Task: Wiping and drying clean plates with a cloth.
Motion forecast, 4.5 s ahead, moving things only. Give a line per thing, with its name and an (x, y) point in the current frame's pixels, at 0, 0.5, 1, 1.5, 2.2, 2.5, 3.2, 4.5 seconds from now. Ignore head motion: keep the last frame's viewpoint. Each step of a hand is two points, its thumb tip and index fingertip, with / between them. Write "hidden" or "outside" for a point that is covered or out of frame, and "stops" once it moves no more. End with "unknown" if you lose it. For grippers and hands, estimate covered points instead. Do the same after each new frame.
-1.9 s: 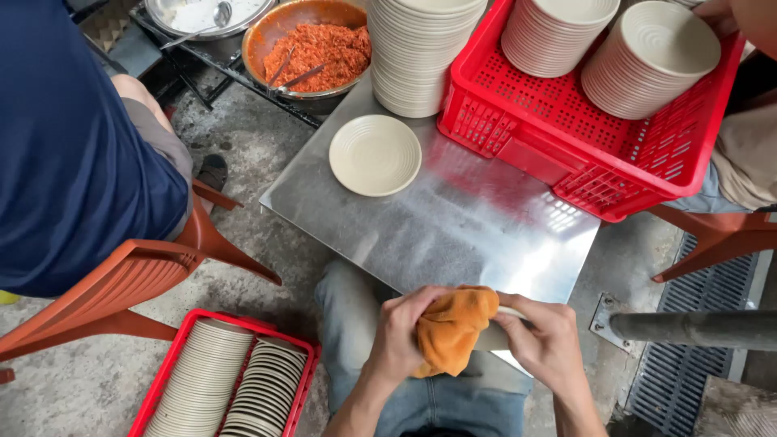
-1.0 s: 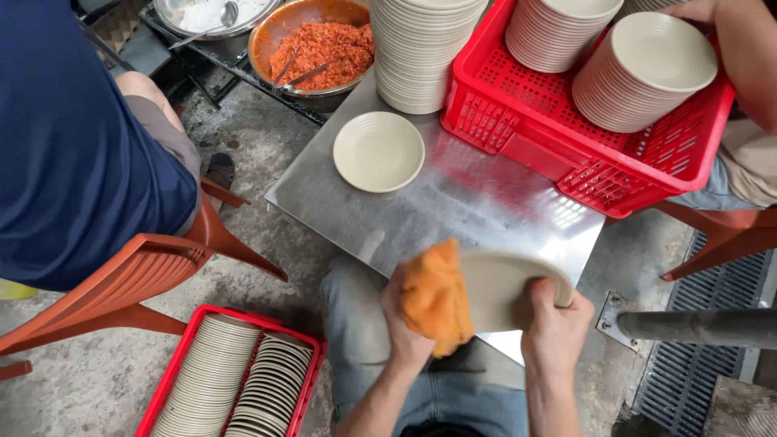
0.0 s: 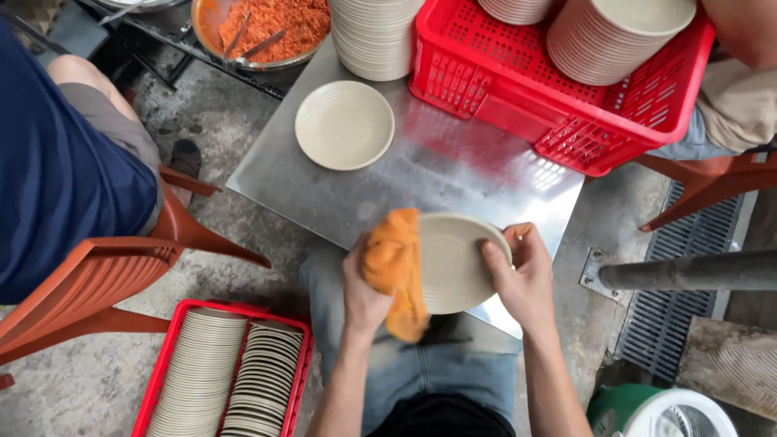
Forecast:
orange cloth: (396, 267) (412, 274) (419, 257) (452, 309) (483, 272) (513, 335) (500, 294) (427, 308)
beige plate: (449, 262) (447, 230) (480, 227) (498, 258) (518, 303) (529, 274) (528, 327) (480, 53)
left hand: (404, 261)/(396, 238) (407, 250)/(391, 236) (431, 249)/(424, 239) (467, 300)/(442, 268) (495, 277)/(494, 232) (526, 341)/(516, 290) (512, 310)/(508, 259) (435, 317)/(438, 307)
right hand: (490, 236)/(493, 244) (510, 228)/(494, 222) (521, 221)/(508, 215) (518, 229)/(527, 228) (505, 278)/(490, 248) (514, 244)/(470, 218) (516, 223)/(493, 206) (507, 40)/(503, 38)

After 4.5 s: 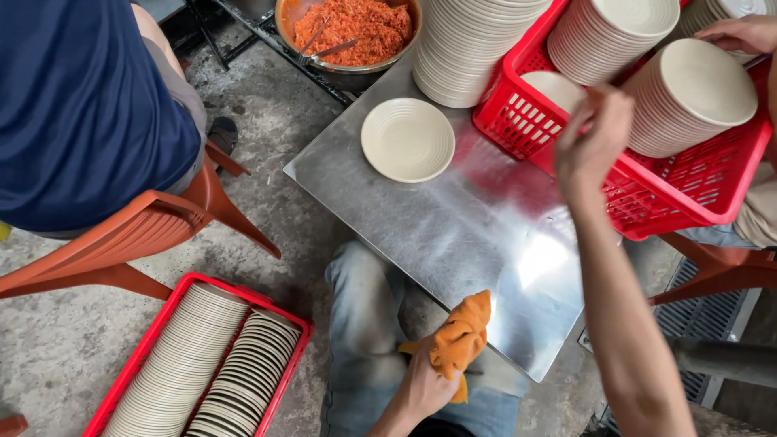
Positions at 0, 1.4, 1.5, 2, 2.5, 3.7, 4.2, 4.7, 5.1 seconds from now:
orange cloth: (459, 340) (493, 319) (493, 297) (507, 319) (490, 325) (494, 313) (438, 298) (445, 294) (437, 288)
beige plate: (408, 140) (454, 264) (449, 274) (461, 266) (482, 265) (527, 342) (490, 286) (509, 299) (501, 301)
left hand: (466, 350)/(470, 341) (498, 341)/(514, 288) (502, 305)/(511, 257) (515, 334)/(523, 283) (501, 347)/(508, 294) (499, 320)/(519, 272) (443, 269)/(431, 248) (460, 291)/(446, 263) (453, 296)/(449, 258)
right hand: (593, 103)/(590, 100) (534, 291)/(495, 271) (529, 300)/(492, 269) (553, 299)/(503, 269) (555, 303)/(513, 275) (525, 322)/(517, 299) (538, 312)/(529, 288) (535, 289)/(531, 278) (539, 296)/(541, 286)

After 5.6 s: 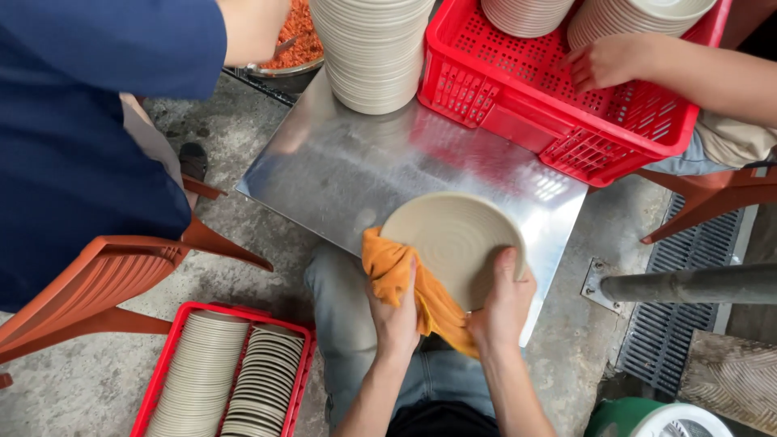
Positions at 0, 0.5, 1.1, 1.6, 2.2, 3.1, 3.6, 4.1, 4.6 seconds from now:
orange cloth: (407, 282) (415, 281) (432, 290) (435, 285) (429, 310) (467, 273) (428, 297) (382, 264) (321, 122)
beige plate: (453, 250) (478, 277) (476, 283) (479, 281) (532, 270) (496, 335) outside (503, 57) (505, 69)
left hand: (411, 262)/(400, 249) (440, 288)/(418, 245) (443, 287)/(432, 246) (447, 291)/(436, 235) (446, 322)/(446, 291) (482, 274)/(477, 225) (431, 293)/(434, 281) (380, 251)/(391, 247) (298, 57)/(297, 57)
right hand: (504, 250)/(490, 238) (512, 254)/(504, 246) (490, 258)/(487, 246) (491, 263)/(500, 253) (528, 234)/(507, 226) (499, 295)/(485, 263) (620, 25)/(612, 12) (550, 58)/(560, 74) (447, 88)/(429, 91)

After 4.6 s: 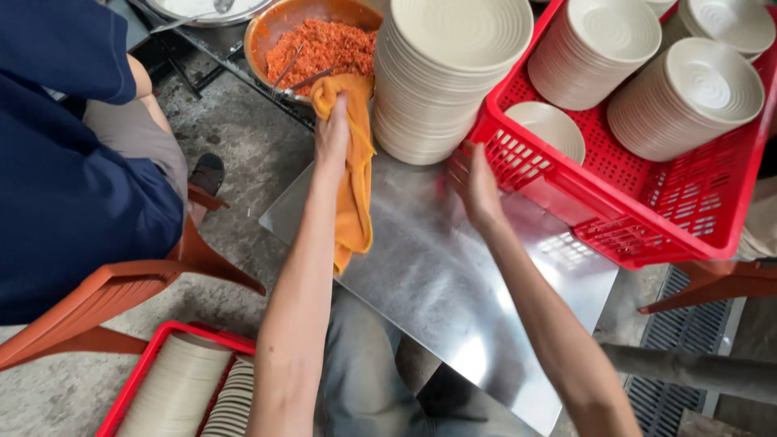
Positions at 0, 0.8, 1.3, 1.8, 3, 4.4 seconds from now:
orange cloth: (351, 158) (349, 184) (302, 203) (210, 356) (508, 336) (473, 348)
tall stack of beige plates: (437, 83) (423, 106) (392, 161) stops
beige plate: (461, 22) (443, 50) (391, 99) (396, 99) (461, 331) (499, 345)
left hand: (340, 94)/(334, 91) (338, 108)/(349, 109) (270, 173)/(282, 166) (167, 374)/(185, 325) (521, 357)/(528, 301) (490, 336)/(477, 284)
right hand: (483, 145)/(462, 142) (457, 173)/(439, 163) (441, 210)/(424, 202) (453, 98)/(484, 72) (556, 361)/(508, 314) (562, 381)/(534, 330)

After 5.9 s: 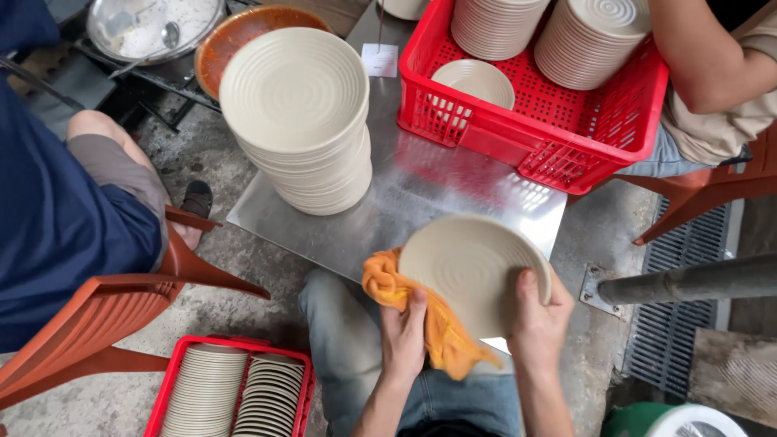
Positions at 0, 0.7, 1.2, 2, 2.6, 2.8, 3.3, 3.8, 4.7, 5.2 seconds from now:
orange cloth: (419, 310) (419, 313) (383, 283) (425, 286) (415, 270) (432, 286) (433, 296) (472, 338) (457, 311) (448, 297)
beige plate: (474, 274) (466, 329) (445, 293) (458, 307) (456, 291) (474, 300) (478, 286) (525, 276) (510, 338) (500, 340)
left hand: (422, 286)/(419, 273) (446, 314)/(421, 281) (396, 273)/(387, 264) (427, 293)/(405, 258) (418, 279)/(401, 251) (439, 295)/(418, 260) (436, 295)/(408, 259) (485, 355)/(485, 312) (471, 315)/(475, 284) (463, 298)/(469, 276)
right hand: (518, 275)/(512, 255) (476, 308)/(469, 292) (497, 289)/(500, 291) (474, 286)/(480, 258) (489, 267)/(510, 245) (489, 282)/(482, 274) (476, 276)/(490, 259) (512, 244)/(495, 222) (491, 264)/(473, 233) (476, 299)/(486, 271)

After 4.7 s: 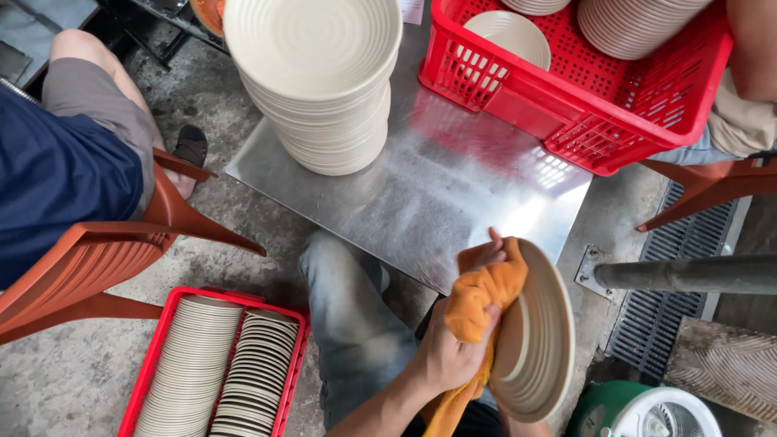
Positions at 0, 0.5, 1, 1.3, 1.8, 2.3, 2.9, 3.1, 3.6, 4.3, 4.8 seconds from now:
orange cloth: (481, 301) (475, 287) (461, 321) (441, 308) (421, 305) (395, 298) (354, 286) (397, 251) (410, 266) (425, 271) (437, 264)
beige plate: (528, 330) (515, 330) (588, 35) (543, 35) (498, 43) stops
beige plate: (313, 30) (313, 30) (313, 30) (313, 30) (313, 30) (336, 27) (445, 200) (426, 224) (439, 257) (463, 250) (463, 264)
left hand: (495, 307)/(503, 275) (491, 289)/(500, 267) (466, 325)/(473, 322) (443, 309)/(450, 303) (420, 304)/(428, 294) (391, 293)/(398, 277) (369, 281)/(351, 248) (431, 270)/(419, 223) (415, 245)/(414, 198) (436, 265)/(423, 209) (443, 266)/(443, 203)
right hand: (518, 253)/(498, 217) (497, 287)/(505, 258) (629, 71)/(640, 55) (573, 35)/(584, 29) outside (402, 14)/(403, 21) (515, 189)/(480, 179) (497, 209)/(454, 201) (499, 248)/(468, 237) (519, 265)/(489, 258) (515, 279)/(494, 251)

